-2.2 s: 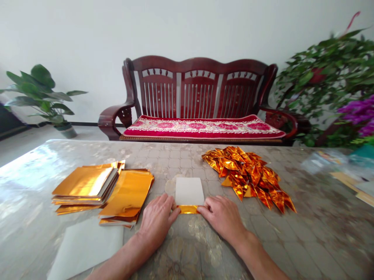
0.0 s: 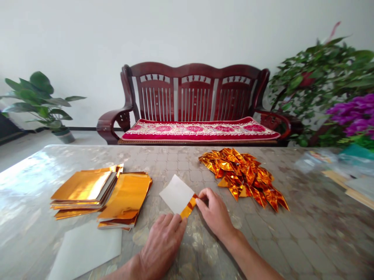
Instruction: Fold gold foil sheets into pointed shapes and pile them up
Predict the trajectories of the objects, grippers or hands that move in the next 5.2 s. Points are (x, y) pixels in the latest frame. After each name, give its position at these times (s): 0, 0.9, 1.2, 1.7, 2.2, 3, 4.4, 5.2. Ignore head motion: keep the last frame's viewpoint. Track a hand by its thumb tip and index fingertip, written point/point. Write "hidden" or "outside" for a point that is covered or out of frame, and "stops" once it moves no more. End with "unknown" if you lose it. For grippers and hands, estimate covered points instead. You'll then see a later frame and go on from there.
left hand: (181, 230)/(187, 224) (177, 209)/(179, 211) (179, 212)/(178, 216) (177, 206)/(176, 211) (176, 206)/(175, 204) (179, 209)/(181, 211) (173, 206)/(170, 205) (174, 198)/(172, 195)
right hand: (199, 198)/(200, 199) (195, 205)/(194, 209) (193, 210)/(192, 214) (195, 206)/(194, 207) (197, 204)/(196, 206) (197, 204)/(198, 204) (201, 201)/(200, 204) (191, 208)/(191, 212)

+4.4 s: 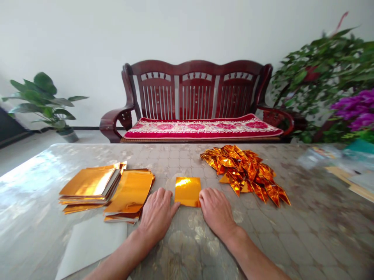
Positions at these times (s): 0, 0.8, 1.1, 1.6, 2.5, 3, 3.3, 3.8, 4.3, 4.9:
left hand: (176, 202)/(173, 200) (176, 193)/(174, 191) (173, 194)/(173, 180) (178, 201)/(184, 196) (178, 202)/(180, 203) (177, 198)/(174, 203) (177, 197)/(172, 203) (178, 198)/(171, 203) (180, 201)/(184, 199) (173, 217)/(181, 202)
right hand: (203, 196)/(202, 200) (193, 203)/(194, 207) (192, 201)/(193, 200) (198, 201)/(193, 203) (197, 204)/(198, 206) (198, 200)/(201, 204) (199, 199)/(202, 203) (199, 198)/(202, 203) (197, 198)/(197, 198) (199, 209)/(192, 200)

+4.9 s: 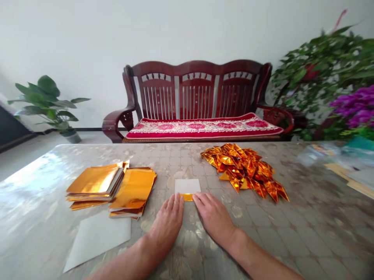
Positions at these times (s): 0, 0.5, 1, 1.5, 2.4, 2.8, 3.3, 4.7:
gold foil sheet with white backing: (188, 191) (191, 188) (190, 195) (188, 202) (186, 201) (189, 200) (189, 199) (188, 195)
left hand: (175, 213)/(182, 198) (172, 201)/(182, 189) (184, 197)/(189, 192) (181, 197)/(186, 183) (178, 194)/(183, 178) (192, 216)/(190, 202) (181, 210)/(188, 203) (177, 195)/(175, 199)
right hand: (200, 205)/(192, 197) (204, 210)/(200, 206) (190, 206)/(187, 212) (195, 197)/(186, 190) (192, 199)/(187, 197) (196, 205)/(194, 201) (199, 202)/(195, 202) (198, 191)/(201, 195)

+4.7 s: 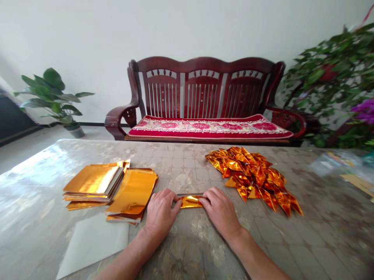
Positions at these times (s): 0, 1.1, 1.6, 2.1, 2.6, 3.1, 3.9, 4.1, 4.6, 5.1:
left hand: (179, 201)/(177, 204) (179, 199)/(175, 205) (177, 199)/(175, 204) (176, 200)/(175, 205) (175, 200)/(173, 198) (178, 200)/(179, 202) (184, 215)/(195, 203) (184, 215)/(195, 203) (184, 217)/(194, 205) (182, 220)/(191, 208)
right hand: (201, 197)/(204, 202) (207, 197)/(209, 202) (204, 198)/(208, 202) (203, 198)/(207, 202) (202, 198)/(206, 202) (203, 198)/(205, 202) (209, 195)/(207, 197) (208, 197)/(204, 199) (200, 208)/(197, 210) (196, 204)/(200, 210)

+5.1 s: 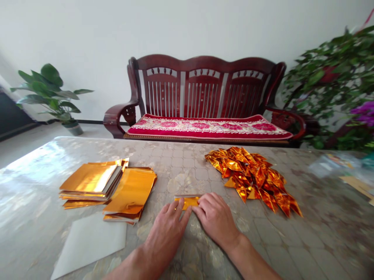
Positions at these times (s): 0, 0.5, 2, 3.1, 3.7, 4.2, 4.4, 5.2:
left hand: (181, 220)/(190, 208) (166, 219)/(183, 209) (180, 210)/(181, 205) (179, 209)/(182, 203) (177, 205)/(185, 205) (183, 208)/(188, 203) (182, 207)/(187, 203) (179, 199)/(179, 197)
right hand: (195, 204)/(199, 210) (200, 202)/(204, 205) (198, 208)/(196, 202) (201, 205)/(199, 204) (197, 210)/(193, 208) stops

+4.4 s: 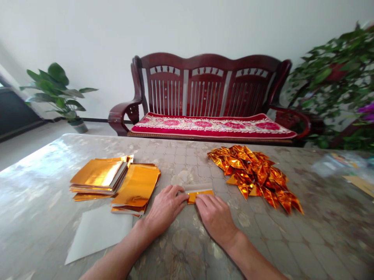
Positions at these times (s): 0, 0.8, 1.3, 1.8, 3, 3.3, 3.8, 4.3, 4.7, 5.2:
left hand: (185, 202)/(190, 198) (182, 195)/(182, 193) (182, 197)/(183, 199) (182, 197)/(182, 199) (182, 197)/(183, 200) (185, 197)/(183, 201) (185, 197)/(182, 200) (184, 197)/(182, 194) (179, 202)/(186, 203) (185, 210)/(190, 203)
right hand: (201, 202)/(196, 204) (195, 201)/(196, 205) (194, 198)/(196, 204) (195, 197)/(197, 202) stops

